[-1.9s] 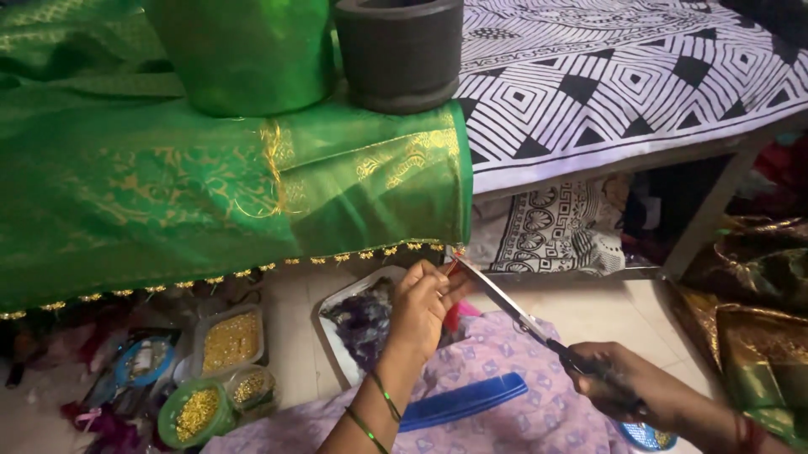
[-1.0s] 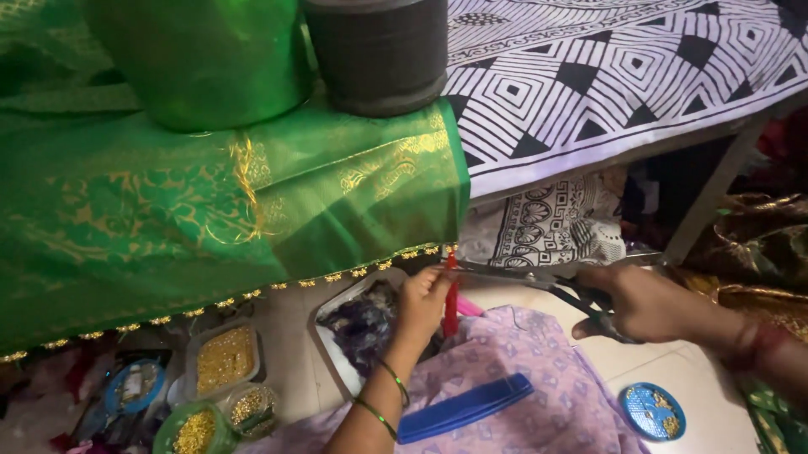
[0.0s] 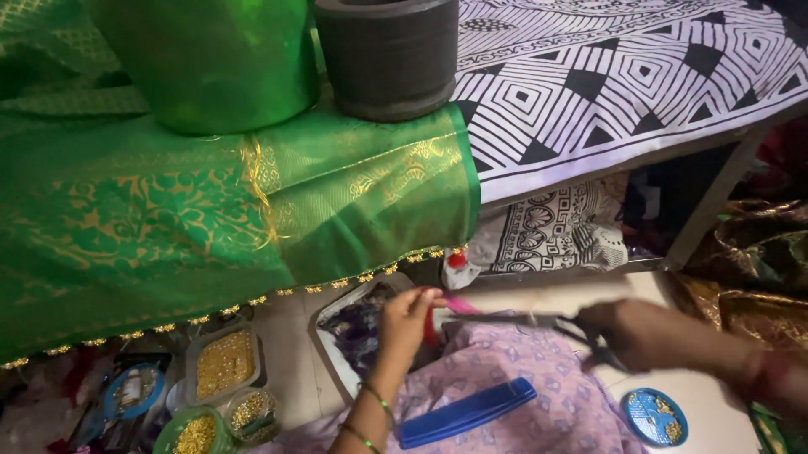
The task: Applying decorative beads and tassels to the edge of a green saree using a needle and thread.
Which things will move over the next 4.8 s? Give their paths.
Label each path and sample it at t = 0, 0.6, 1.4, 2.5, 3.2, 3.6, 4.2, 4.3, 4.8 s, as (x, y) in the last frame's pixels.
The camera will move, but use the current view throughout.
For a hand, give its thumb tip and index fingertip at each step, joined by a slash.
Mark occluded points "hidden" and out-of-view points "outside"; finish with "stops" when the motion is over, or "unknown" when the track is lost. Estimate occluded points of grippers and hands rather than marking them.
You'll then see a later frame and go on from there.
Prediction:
black-handled scissors: (545, 323) (536, 383) outside stops
red silk thread bundle: (431, 323) (455, 315) (448, 342) (461, 345) (500, 343) (488, 329) (479, 339) (482, 338) (473, 328)
thin metal needle: hidden hidden hidden (504, 306) (490, 310) (481, 296) (467, 290) hidden hidden
left hand: (431, 292)/(437, 291) (445, 277)/(462, 280) (452, 353)/(435, 322) (475, 355)/(473, 351) (432, 270)/(430, 264) (451, 274)/(445, 261) (447, 277)/(438, 262) stops
right hand: (582, 375)/(581, 349) (484, 386)/(467, 343) (462, 323)/(460, 318) (514, 284)/(513, 283) (499, 309)/(494, 298) (494, 305)/(489, 297) (485, 306)/(481, 294) stops

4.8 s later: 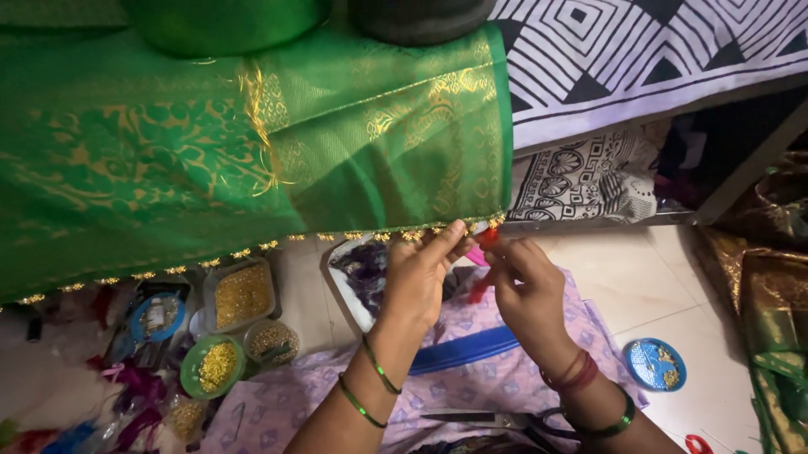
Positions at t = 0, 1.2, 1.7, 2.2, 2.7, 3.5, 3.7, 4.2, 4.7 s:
red silk thread bundle: (484, 282) (470, 251) (504, 181) (554, 291) (520, 300) (503, 304) (476, 291) (542, 265) (475, 269)
thin metal needle: hidden hidden (606, 94) hidden hidden hidden hidden hidden (516, 323)
left hand: (455, 226)/(450, 213) (456, 217)/(478, 225) (454, 212)/(476, 222) (456, 258)/(465, 240) (457, 255)/(466, 261) (454, 263)/(460, 254) (464, 263)/(471, 260) (468, 259)/(475, 260) (472, 273)/(487, 272)
right hand: (498, 261)/(489, 246) (526, 185)/(524, 168) (672, 41)/outside (755, 311)/(745, 313) (663, 316)/(637, 319) (575, 363)/(552, 363) (527, 345)/(504, 347) (700, 266)/(662, 284) (536, 322)/(511, 305)

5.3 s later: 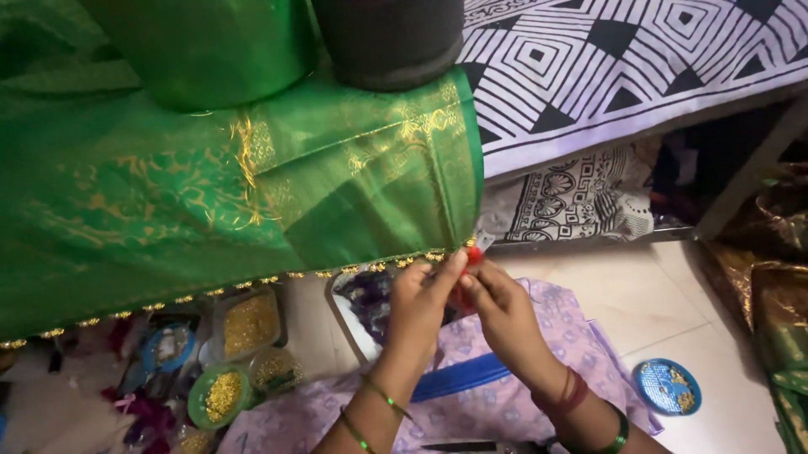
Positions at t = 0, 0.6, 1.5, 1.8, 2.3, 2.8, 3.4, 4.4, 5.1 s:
blue plastic comb: (467, 376) (467, 376) (467, 376) (467, 376) (467, 376) (467, 376) (459, 373) (492, 298) (501, 289)
red silk thread bundle: (465, 284) (465, 288) (458, 275) (454, 270) (474, 304) (463, 279) (432, 265) (436, 285) (440, 276)
left hand: (455, 259)/(457, 264) (451, 257)/(460, 267) (449, 260)/(467, 267) (453, 275)/(461, 278) (436, 279)/(432, 271) (458, 253)/(470, 263) (434, 241)/(447, 248) (439, 253)/(453, 263) (441, 254)/(453, 262)
right hand: (467, 280)/(458, 280) (463, 271)/(467, 257) (464, 280)/(457, 283) (475, 275)/(474, 264) (462, 270)/(451, 283) (462, 278)/(453, 285) (483, 374)/(463, 357) (519, 281)/(498, 280) (529, 301)/(505, 285)

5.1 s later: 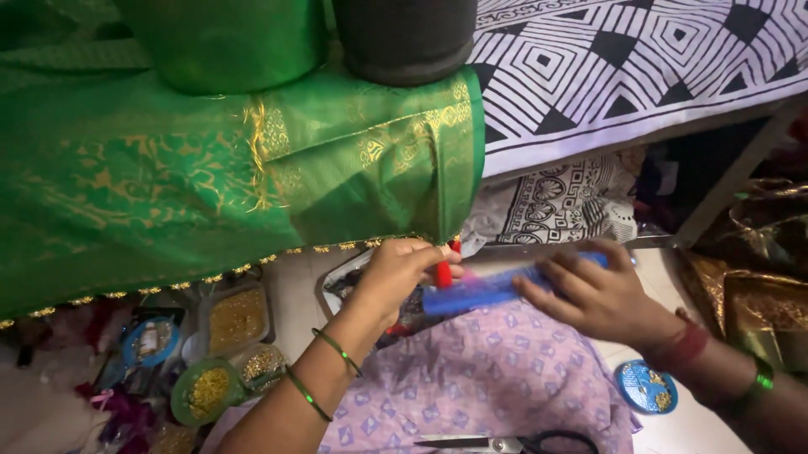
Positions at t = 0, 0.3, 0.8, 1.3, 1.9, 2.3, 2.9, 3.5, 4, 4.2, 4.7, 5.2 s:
blue plastic comb: (508, 285) (462, 427) (467, 400) stops
red silk thread bundle: (443, 272) (451, 299) (454, 305) (470, 295) (462, 297) (454, 300) (453, 296) (456, 287) (458, 269) (464, 294) stops
left hand: (446, 251)/(456, 259) (455, 278)/(464, 284) (439, 289)/(433, 285) (440, 253)/(454, 254) (445, 266)/(455, 258) (445, 269)/(458, 270) (441, 287)/(443, 277) (459, 280)/(461, 278) (457, 266)/(454, 259) (459, 258)/(468, 261) (455, 251)/(458, 253) (455, 257)/(456, 266)
right hand: (530, 298)/(509, 282) (505, 400)/(480, 373) (454, 270)/(444, 289) (487, 294)/(461, 310) (474, 323)/(465, 341) (458, 335)/(450, 352) (458, 264)/(449, 283) (469, 278)/(465, 270) (464, 269)/(449, 274) (469, 281)/(457, 291) (396, 233)/(402, 203) (244, 111)/(232, 94)

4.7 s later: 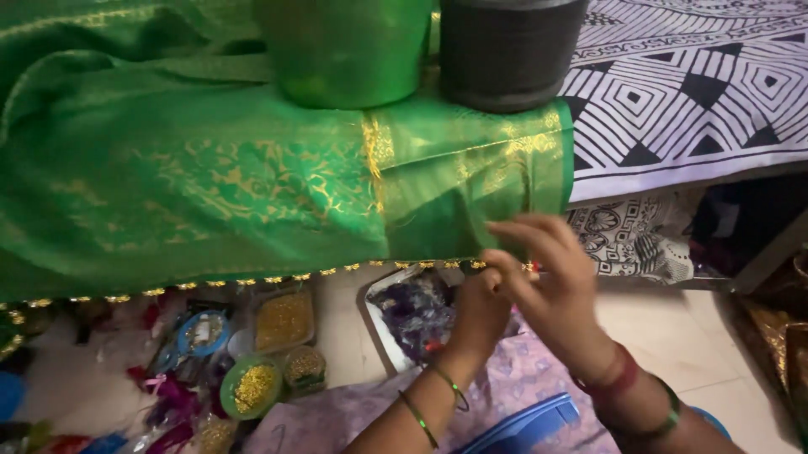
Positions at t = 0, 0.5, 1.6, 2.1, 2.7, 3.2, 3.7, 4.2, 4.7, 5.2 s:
red silk thread bundle: (530, 322) (531, 323) (513, 286) (509, 293) (504, 294) (497, 314) (469, 289) (479, 288) (469, 288) (466, 291)
left hand: (522, 276)/(523, 278) (519, 282)/(519, 291) (507, 275)/(517, 277) (504, 277)/(515, 280) (498, 275)/(510, 280) (515, 285)/(515, 296) (485, 281)/(489, 273) (490, 282)/(491, 272) (489, 282)/(487, 276) (486, 281)/(481, 274)
right hand: (488, 254)/(496, 226) (369, 133)/(361, 117) (678, 342)/(661, 329) (594, 315)/(585, 297) (559, 342)/(548, 311) (543, 275)/(535, 264) (475, 270)/(464, 262) (494, 265)/(484, 248) (524, 292)/(506, 285) (483, 269)/(469, 255)

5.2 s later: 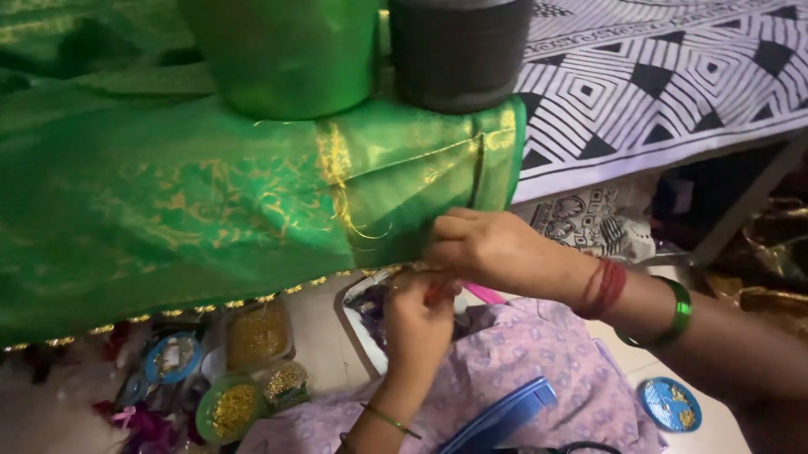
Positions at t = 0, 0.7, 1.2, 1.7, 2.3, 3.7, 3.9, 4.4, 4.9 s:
red silk thread bundle: (437, 294) (471, 308) (460, 293) (466, 307) (464, 296) (485, 282) (482, 283) (490, 309) (490, 280)
left hand: (456, 283)/(451, 276) (477, 286)/(477, 282) (474, 289)/(476, 282) (471, 289)/(468, 281) (476, 280)/(474, 273) (497, 287)/(496, 282) (493, 290)/(496, 280) (484, 284)/(482, 286) (493, 292)/(492, 288)
right hand: (452, 273)/(437, 260) (491, 278)/(493, 260) (509, 288)/(506, 271) (525, 297)/(501, 290) (495, 263)/(485, 250) (503, 275)/(506, 270) (522, 289)/(516, 282) (506, 291)/(490, 267) (511, 279)/(509, 271)

